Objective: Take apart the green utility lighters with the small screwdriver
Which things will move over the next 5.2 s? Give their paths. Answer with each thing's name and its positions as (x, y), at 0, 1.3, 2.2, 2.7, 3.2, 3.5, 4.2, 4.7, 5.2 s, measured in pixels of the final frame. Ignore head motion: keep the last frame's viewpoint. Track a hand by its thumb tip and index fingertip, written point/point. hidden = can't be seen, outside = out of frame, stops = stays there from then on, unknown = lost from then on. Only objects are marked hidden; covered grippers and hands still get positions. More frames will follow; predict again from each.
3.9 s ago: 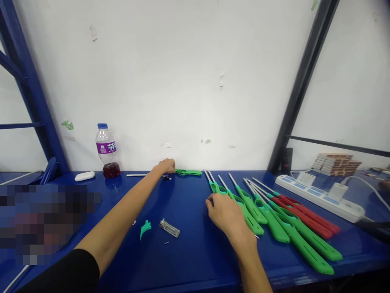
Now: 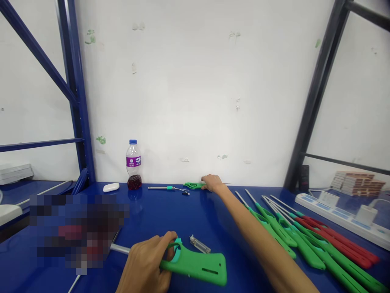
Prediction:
green utility lighter: (186, 262) (148, 227) (198, 271) (199, 274) (199, 273) (199, 273) (198, 267) stops
small red-handled screwdriver: hidden (223, 240) (269, 257) (236, 255) (234, 254) (234, 251) (229, 236) (231, 236) (228, 230)
left hand: (165, 247)/(179, 238) (128, 235)/(139, 225) (180, 287)/(191, 260) (187, 287)/(194, 256) (189, 285)/(193, 254) (189, 284)/(193, 253) (190, 279)/(193, 252) (189, 275)/(192, 250) (189, 273)/(193, 249)

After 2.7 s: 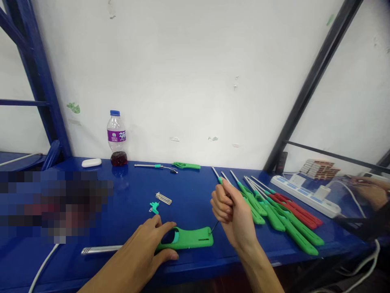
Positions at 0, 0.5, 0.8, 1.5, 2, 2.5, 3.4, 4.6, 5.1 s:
small red-handled screwdriver: (217, 223) (216, 222) (216, 220) (212, 208) (214, 207) (211, 203) (216, 206) (214, 199) (216, 201)
left hand: (170, 249)/(177, 225) (172, 248)/(177, 224) (172, 247)/(177, 222) (173, 243)/(177, 222) (172, 240)/(176, 220) (172, 239)/(177, 220) (173, 237)/(177, 220) (171, 239)/(176, 220) (174, 236)/(177, 219)
right hand: (220, 179)/(230, 206) (225, 176)/(228, 202) (227, 183)/(222, 204) (208, 187)/(211, 195) (215, 188)/(209, 197) (215, 181)/(208, 183) (222, 188)/(216, 196) (219, 178)/(210, 182) (216, 184)/(212, 185)

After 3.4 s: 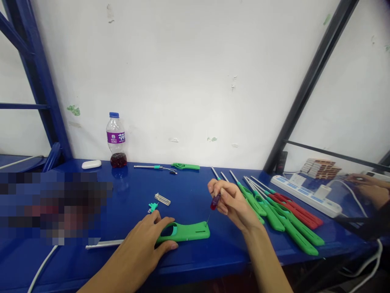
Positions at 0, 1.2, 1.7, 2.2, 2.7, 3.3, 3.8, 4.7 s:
small red-handled screwdriver: (213, 206) (212, 199) (214, 201) (215, 204) (214, 201) (213, 199) (211, 197) (214, 206)
right hand: (220, 188)/(214, 196) (216, 178)/(208, 182) (214, 185)/(210, 185) (221, 181)/(215, 193) (221, 179)/(213, 189) (217, 178)/(208, 181) (210, 180)/(207, 180) (219, 189)/(214, 196)

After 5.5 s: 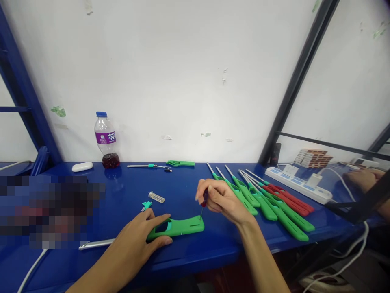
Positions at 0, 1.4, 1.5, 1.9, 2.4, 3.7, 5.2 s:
small red-handled screwdriver: (204, 202) (201, 196) (202, 198) (204, 200) (201, 191) (210, 204) (208, 202)
right hand: (204, 186)/(196, 200) (200, 182)/(194, 184) (202, 184)/(196, 190) (209, 178)/(204, 193) (198, 175)/(193, 174) (200, 218)/(201, 219) (198, 211)/(198, 214)

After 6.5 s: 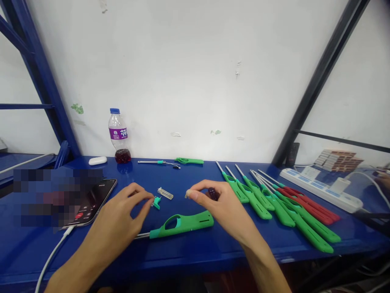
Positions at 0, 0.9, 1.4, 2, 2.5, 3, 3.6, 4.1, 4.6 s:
green utility lighter: (182, 224) (183, 215) (195, 209) (184, 209) (190, 226) (181, 227) (175, 231) stops
small red-handled screwdriver: (213, 194) (209, 209) (233, 204) (227, 209) (201, 222) (219, 210) (210, 208) (210, 207) (187, 216)
left hand: (153, 199)/(154, 202) (156, 216)/(157, 222) (162, 219)/(173, 226) (158, 214)/(166, 215) (164, 228)/(173, 235) (154, 227)/(166, 232) (154, 229)/(160, 236) (154, 231)/(162, 238) (157, 232)/(162, 234)
right hand: (186, 192)/(186, 199) (189, 230)/(193, 214) (205, 218)/(207, 208) (198, 213)/(195, 206) (179, 248)/(186, 225) (173, 242)/(183, 227) (168, 242)/(178, 229) (173, 237)/(179, 231) (176, 228)/(182, 224)

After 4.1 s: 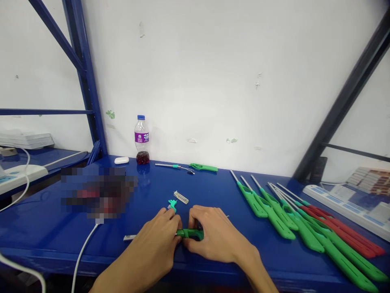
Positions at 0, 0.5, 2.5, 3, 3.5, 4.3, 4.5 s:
green utility lighter: (192, 234) (192, 233) (208, 242) stops
small red-handled screwdriver: (227, 216) (204, 221) hidden hidden (243, 232) (240, 228) (239, 227)
left hand: (171, 231)/(178, 240) (174, 233)/(178, 236) (188, 233)/(196, 235) (190, 240)/(195, 241) (185, 236)/(191, 243) (188, 241)/(192, 241) (187, 237)/(192, 239)
right hand: (190, 240)/(196, 235) (193, 231)/(199, 228) unknown

